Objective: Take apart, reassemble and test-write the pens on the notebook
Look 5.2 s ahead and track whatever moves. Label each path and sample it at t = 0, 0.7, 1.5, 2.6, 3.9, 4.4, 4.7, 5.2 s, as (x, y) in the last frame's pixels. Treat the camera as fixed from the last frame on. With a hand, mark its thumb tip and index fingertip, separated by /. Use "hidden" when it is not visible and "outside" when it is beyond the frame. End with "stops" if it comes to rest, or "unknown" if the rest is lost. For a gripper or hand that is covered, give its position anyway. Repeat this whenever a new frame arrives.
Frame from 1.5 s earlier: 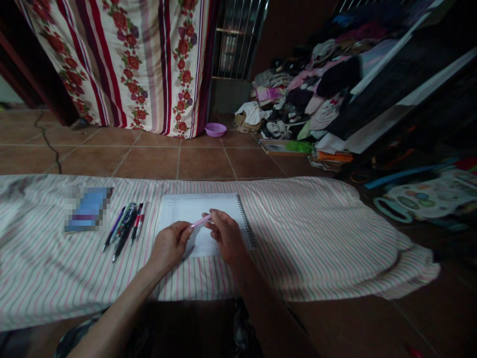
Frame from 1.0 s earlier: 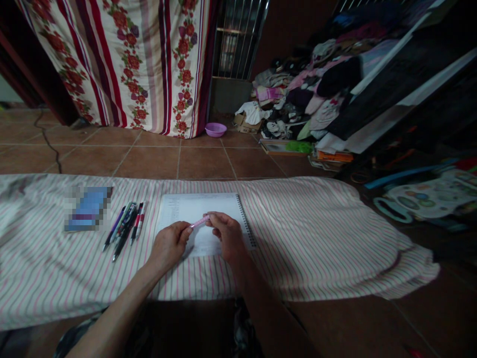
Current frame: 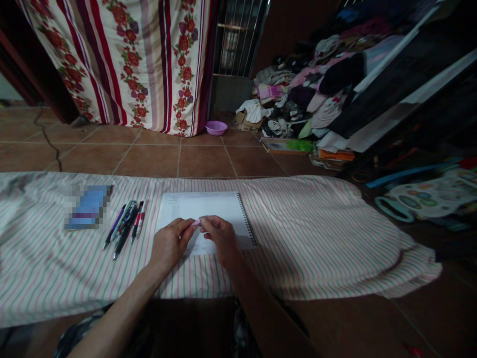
left hand: (194, 226)/(196, 223) (193, 224)/(195, 228) (196, 227)/(197, 230) (200, 230)/(201, 230) (194, 228)/(195, 228) (196, 227)/(200, 224) (187, 217)/(195, 221) (189, 217)/(197, 224)
right hand: (202, 218)/(199, 221) (202, 218)/(199, 214) (205, 220)/(204, 224) (207, 217)/(212, 234) (205, 215)/(203, 228) (205, 215)/(200, 225) (205, 216)/(202, 227) (204, 216)/(203, 229)

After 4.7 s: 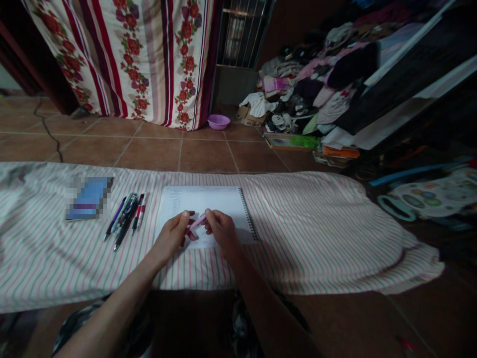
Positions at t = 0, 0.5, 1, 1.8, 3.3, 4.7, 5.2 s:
pink pen: (198, 222) (195, 225) (194, 225) (190, 229) (201, 219) (199, 215) (201, 214)
left hand: (188, 210)/(196, 215) (190, 210)/(198, 218) (185, 209)/(191, 216) (169, 259)/(162, 255) (194, 225)/(196, 222) (195, 222)/(196, 220) (196, 222)/(196, 221)
right hand: (206, 210)/(203, 221) (206, 210)/(204, 223) (205, 210)/(203, 222) (203, 212)/(201, 224) (221, 206)/(215, 208) (211, 208)/(208, 203) (208, 210)/(207, 202)

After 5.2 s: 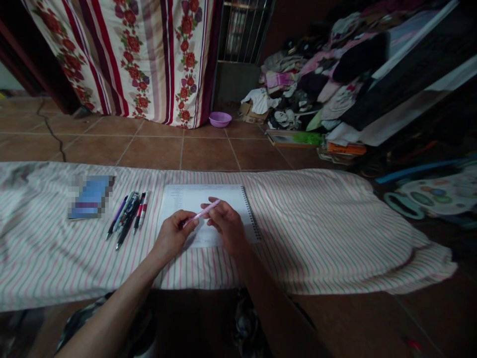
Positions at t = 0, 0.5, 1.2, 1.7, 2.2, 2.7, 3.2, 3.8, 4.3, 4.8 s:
right hand: (210, 209)/(209, 201) (209, 209)/(207, 201) (206, 211)/(206, 212) (207, 210)/(205, 211) (205, 213)/(208, 212) (206, 213)/(211, 199) (207, 210)/(214, 199) (208, 213)/(215, 198) (207, 211)/(209, 206) (207, 210)/(208, 213)

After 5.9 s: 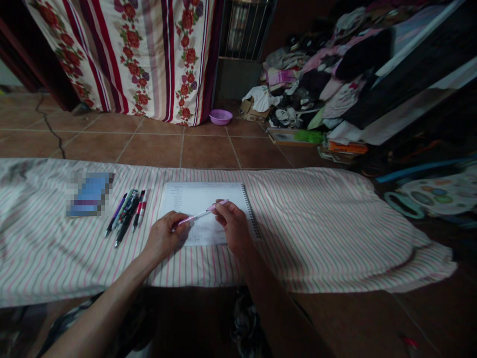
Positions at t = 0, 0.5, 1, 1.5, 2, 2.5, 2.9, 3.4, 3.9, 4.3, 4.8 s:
pink pen barrel section: (219, 205) (220, 202) (222, 201) (223, 199) (224, 198) (226, 199) (227, 199) (229, 198) (225, 201) (226, 203) (226, 205)
left hand: (187, 222)/(190, 220) (191, 223)/(193, 221) (200, 225)/(200, 219) (198, 225)/(199, 225) (198, 225)/(198, 225) (193, 224)/(194, 224) (190, 225)/(191, 222) (186, 220)/(187, 216) (185, 220)/(187, 216) (186, 219)/(187, 215) (185, 214)/(186, 211)
right hand: (217, 203)/(216, 202) (218, 202)/(217, 199) (220, 201)/(218, 196) (222, 198)/(220, 194) (224, 198)/(221, 193) (229, 197)/(226, 194) (228, 197)/(227, 194) (227, 199)/(225, 195) (225, 202)/(224, 194) (224, 202)/(229, 200) (225, 201)/(229, 200)

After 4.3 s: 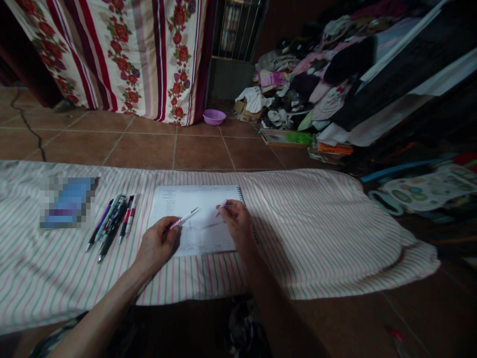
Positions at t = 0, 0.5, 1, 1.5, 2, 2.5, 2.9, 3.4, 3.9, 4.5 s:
pink pen barrel section: (221, 208) (222, 211) (218, 213) (200, 220) (198, 223) stops
left hand: (179, 227)/(180, 222) (177, 221)/(179, 217) (181, 224)/(180, 213) (196, 227)/(197, 221) (194, 229)/(196, 222) (192, 228)/(195, 226) stops
right hand: (220, 207)/(224, 204) (221, 206)/(225, 205) (219, 209)/(222, 208) (200, 223)/(202, 218) (204, 217)/(202, 220) (203, 219)/(198, 214) (204, 219)/(203, 221) (205, 216)/(200, 221) stops

